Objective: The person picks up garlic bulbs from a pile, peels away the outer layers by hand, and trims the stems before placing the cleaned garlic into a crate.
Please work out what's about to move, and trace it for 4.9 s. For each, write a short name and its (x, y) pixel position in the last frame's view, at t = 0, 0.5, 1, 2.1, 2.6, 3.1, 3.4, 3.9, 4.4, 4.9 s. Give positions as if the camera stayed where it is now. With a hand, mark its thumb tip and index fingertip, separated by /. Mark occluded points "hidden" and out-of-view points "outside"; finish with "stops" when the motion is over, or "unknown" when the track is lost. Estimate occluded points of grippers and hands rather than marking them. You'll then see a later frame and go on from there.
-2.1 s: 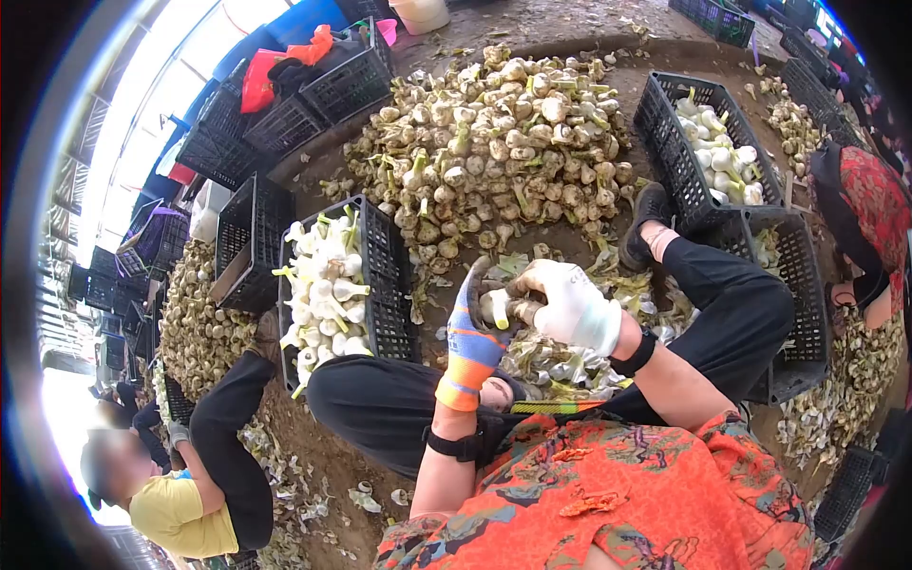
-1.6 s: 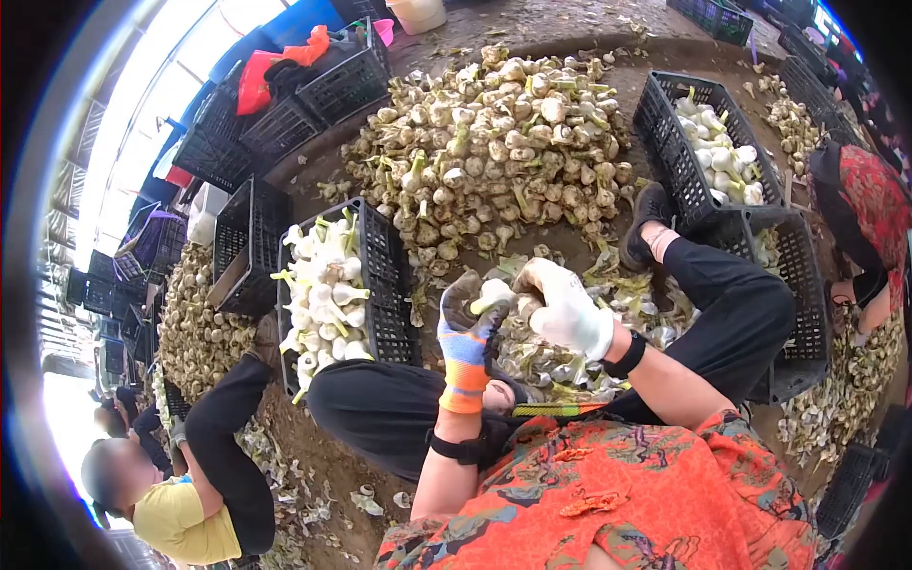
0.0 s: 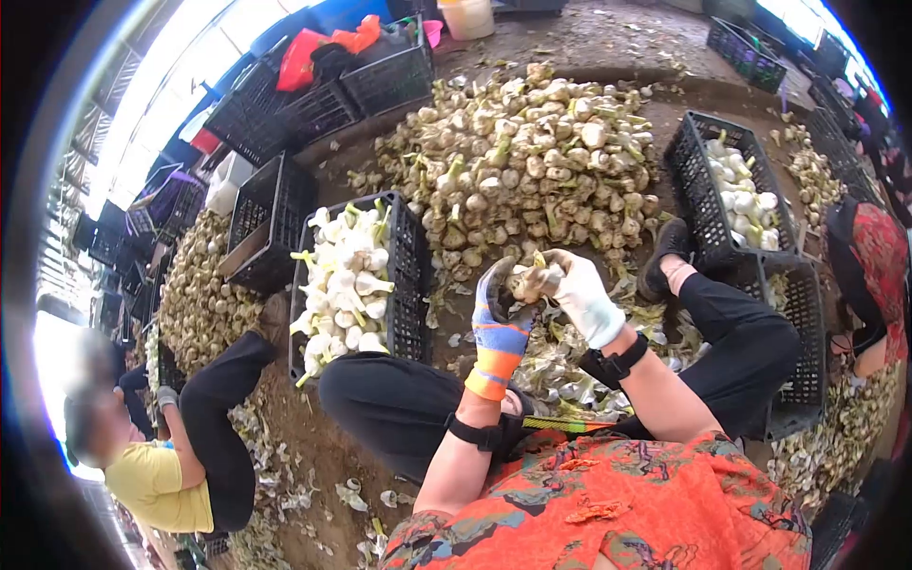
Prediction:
garlic bulb with short stem: (529, 282) (538, 298) (543, 299) (533, 313) (540, 328) (545, 331) (575, 348) (559, 332) (537, 302) (410, 246)
left hand: (538, 306)/(507, 263) (546, 314)/(517, 270) (547, 317)/(521, 279) (549, 326)/(513, 278) (552, 347)/(527, 299) (568, 339)/(535, 293) (574, 365)/(548, 294) (563, 350)/(535, 278) (509, 301)/(510, 286) (391, 243)/(399, 241)
right hand: (530, 274)/(526, 263) (562, 299)/(548, 275) (560, 296)/(557, 288) (563, 312)/(555, 298) (574, 302)/(573, 296) (563, 316)/(564, 305) (584, 280)/(586, 272) (569, 330)/(566, 319) (559, 303)/(556, 293) (567, 292)/(563, 285)

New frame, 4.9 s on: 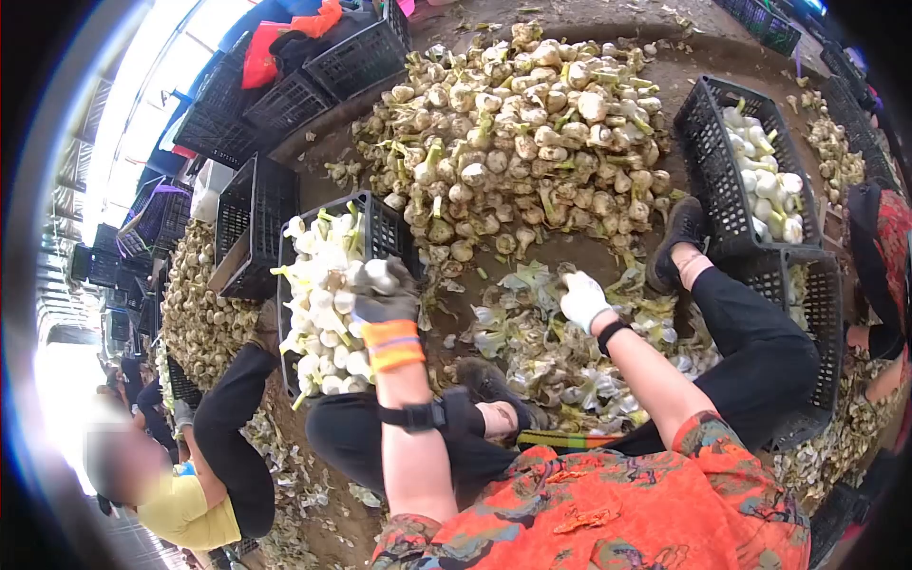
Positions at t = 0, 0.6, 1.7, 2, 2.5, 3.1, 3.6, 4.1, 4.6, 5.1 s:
garlic bulb with short stem: (376, 274) (291, 170) stops
garlic bulb with thin stem: hidden (491, 261) (525, 375) (540, 371) (533, 347) (531, 352) (521, 350) (506, 365) (513, 376) (510, 373)
left hand: (358, 269)/(366, 264) (509, 273)/(483, 243) (544, 364)/(542, 347) (547, 362)/(545, 344) (543, 364)/(516, 319) (545, 371)/(513, 332) (540, 364)/(513, 322) (531, 387)/(495, 324) (532, 383)/(503, 324) (531, 385)/(495, 323)
right hand: (566, 294)/(562, 283) (512, 253)/(497, 251) (570, 353)/(507, 364) (580, 364)/(505, 365) (572, 336)/(553, 329) (549, 359)/(537, 338) (552, 352)/(545, 342) (590, 330)/(595, 283) (545, 375)/(533, 357) (538, 378)/(530, 362)

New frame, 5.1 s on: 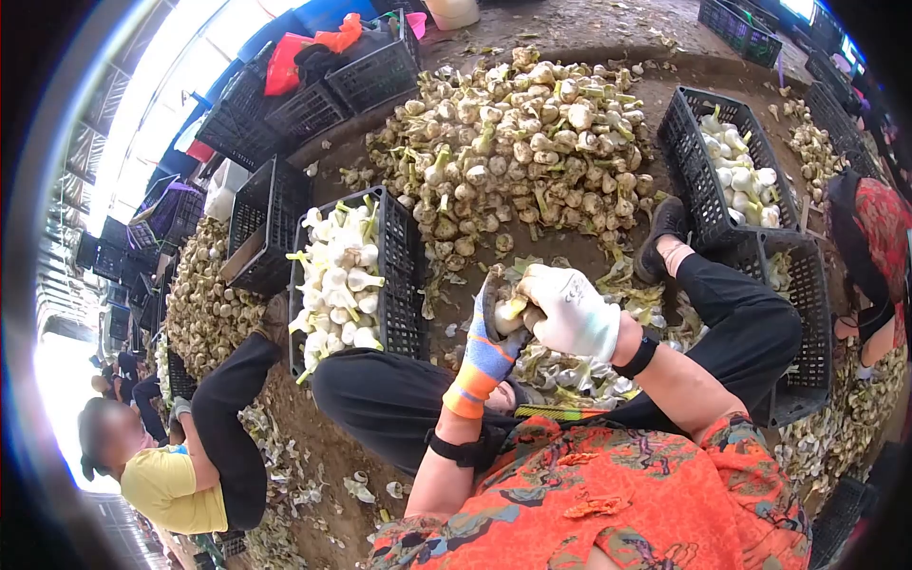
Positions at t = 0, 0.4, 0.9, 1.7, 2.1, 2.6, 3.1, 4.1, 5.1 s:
garlic bulb with thin stem: (509, 312) (499, 301) (480, 291) hidden hidden hidden hidden hidden hidden
small garlic bulb: hidden hidden hidden (464, 245) (468, 257) (512, 279) (523, 292) (528, 338) (507, 274)
left hand: (527, 330)/(495, 274) (506, 313)/(480, 280) (459, 290)/(465, 273) (439, 263)/(418, 244) (484, 275)/(459, 246) (522, 306)/(498, 269) (537, 305)/(513, 267) (547, 360)/(527, 289) (515, 290)/(504, 269)
right hand: (533, 311)/(525, 296) (524, 304)/(517, 294) (553, 290)/(550, 277) (476, 240)/(474, 232) (482, 240)/(478, 237) (540, 282)/(526, 264) (549, 295)/(541, 280) (552, 333)/(546, 317) (528, 276)/(532, 242)

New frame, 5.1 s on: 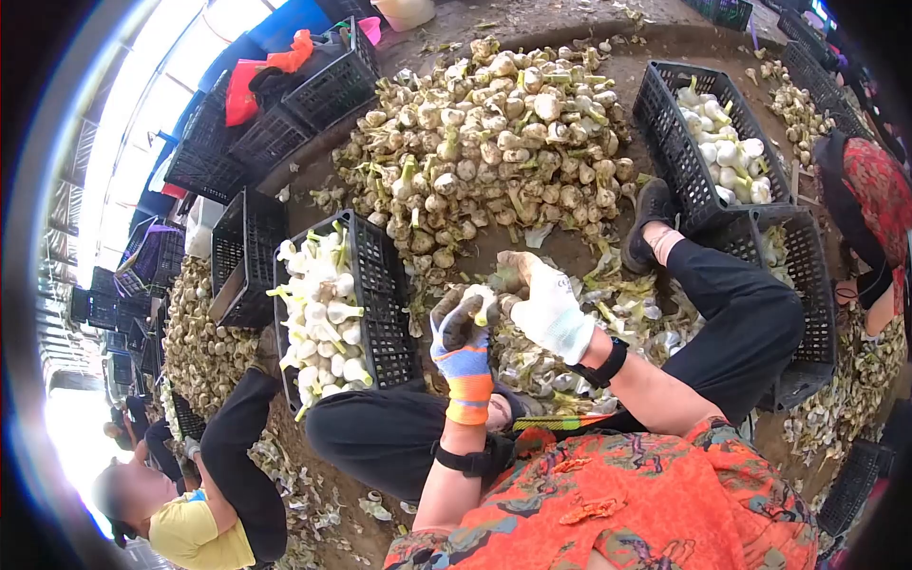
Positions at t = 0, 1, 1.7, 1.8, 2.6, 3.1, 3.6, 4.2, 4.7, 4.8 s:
garlic bulb with thick green stem: (546, 107) (546, 107) (546, 107) (547, 107) (501, 258) (505, 289) (510, 283) (526, 272) (554, 276) (557, 273)
left hand: (491, 316)/(476, 297) (481, 314)/(471, 298) (318, 334)/(297, 335) (316, 342)/(281, 349) (525, 283)/(468, 244) (528, 320)/(480, 283) (530, 319)/(491, 264) (543, 287)/(522, 252) (589, 301)/(572, 251) (595, 301)/(580, 249)
right hand: (504, 300)/(504, 261) (500, 292)/(496, 256) (553, 169)/(562, 147) (547, 121)/(554, 101) (505, 251)/(505, 234) (519, 299)/(511, 275) (537, 294)/(526, 265) (571, 280)/(563, 260) (615, 275)/(606, 261) (616, 272)/(609, 256)

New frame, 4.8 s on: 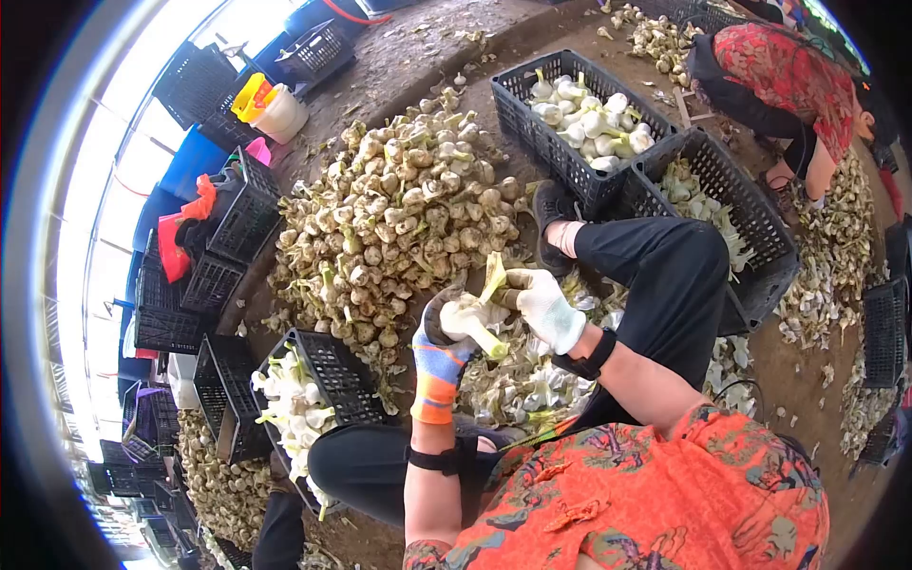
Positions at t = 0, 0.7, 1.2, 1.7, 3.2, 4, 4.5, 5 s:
garlic bulb with thick green stem: (462, 316) (478, 327) (478, 303) (449, 303) hidden hidden hidden hidden
garlic bulb with long green stem: hidden hidden hidden hidden (461, 275) (432, 327) (426, 337) (436, 356)
left hand: (485, 330)/(454, 293) (502, 341)/(463, 293) (484, 321)/(455, 288) (418, 302)/(431, 281) (479, 295)/(437, 271) (410, 341)/(409, 315) (450, 343)/(421, 315) (464, 364)/(422, 318)
right hand: (497, 295)/(485, 285) (489, 313)/(492, 299) (504, 293)/(504, 283) (513, 275)/(529, 271) (472, 261)/(464, 250) (471, 320)/(460, 305) (458, 315)/(447, 312) (453, 348)/(449, 336)

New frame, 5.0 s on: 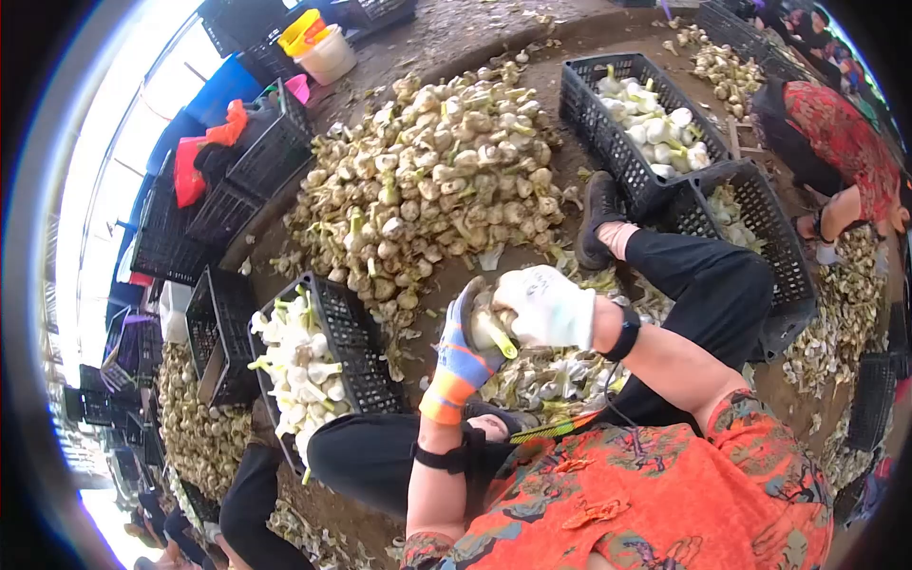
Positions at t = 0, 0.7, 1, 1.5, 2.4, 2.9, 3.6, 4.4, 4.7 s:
garlic bulb with long green stem: (487, 326) (468, 307) (508, 297) hidden hidden hidden hidden hidden hidden
large garlic bulb with green stem: hidden hidden hidden hidden (496, 285) (494, 293) (481, 320) (487, 311) (477, 309)
left hand: (513, 339)/(478, 282) (436, 304)/(445, 275) (461, 285)/(461, 265) (457, 273)/(444, 269) (526, 306)/(469, 264) (475, 308)/(477, 269) (503, 342)/(459, 289) (469, 296)/(468, 286) (424, 297)/(458, 262)
right hand: (510, 321)/(506, 307) (527, 292)/(536, 287) (523, 255)/(503, 261) (541, 156)/(543, 145) (505, 269)/(501, 261) (542, 289)/(522, 267) (542, 304)/(546, 280) (511, 301)/(513, 287) (545, 300)/(545, 293)

